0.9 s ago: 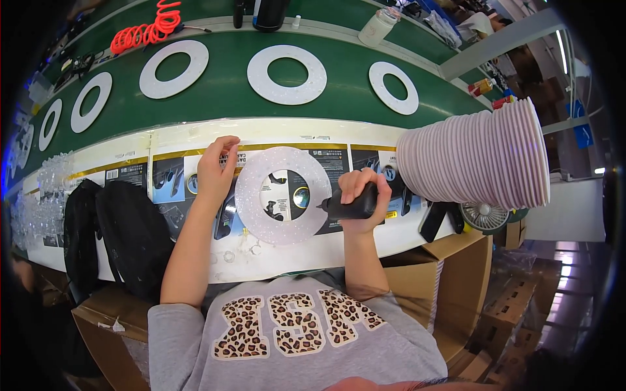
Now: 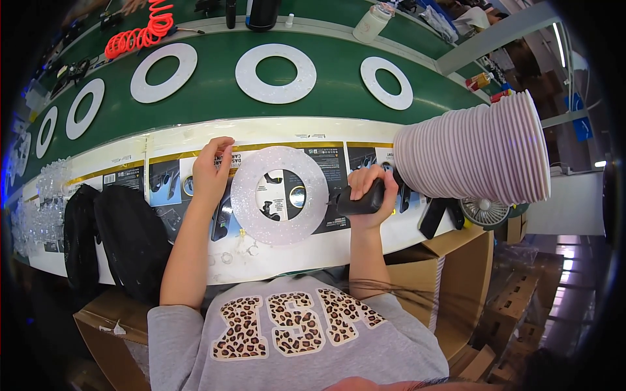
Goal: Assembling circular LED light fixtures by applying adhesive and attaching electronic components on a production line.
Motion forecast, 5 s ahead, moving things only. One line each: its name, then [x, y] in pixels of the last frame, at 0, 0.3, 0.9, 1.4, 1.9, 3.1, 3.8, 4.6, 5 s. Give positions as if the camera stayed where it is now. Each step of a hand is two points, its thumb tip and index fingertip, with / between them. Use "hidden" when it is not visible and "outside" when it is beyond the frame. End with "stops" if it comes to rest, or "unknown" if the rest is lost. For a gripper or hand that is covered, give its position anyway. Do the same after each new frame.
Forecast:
black glue bottle: [359, 199] [359, 199] [360, 175] [357, 173] [360, 174] [338, 169] [371, 159] [373, 159] [346, 145]
right hand: [392, 173]/[367, 191] [392, 173]/[368, 191] [392, 149]/[369, 165] [388, 147]/[367, 164] [393, 146]/[369, 163] [368, 136]/[348, 157] [366, 156]/[391, 139] [369, 151]/[395, 140] [354, 129]/[370, 120]

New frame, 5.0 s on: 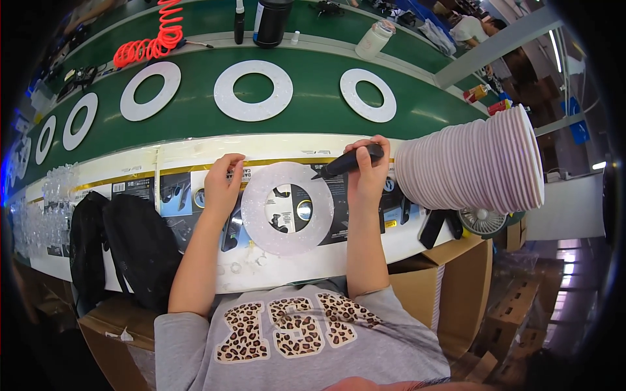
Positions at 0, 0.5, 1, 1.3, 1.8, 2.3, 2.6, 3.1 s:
black glue bottle: [350, 161] [332, 166] [329, 166] [327, 166] [318, 162] [317, 161] [320, 158] [323, 147]
right hand: [358, 147]/[372, 138] [365, 134]/[340, 150] [356, 135]/[336, 151] [355, 136]/[335, 152] [346, 129]/[324, 146] [343, 128]/[322, 147] [348, 125]/[327, 144] [352, 114]/[331, 131]

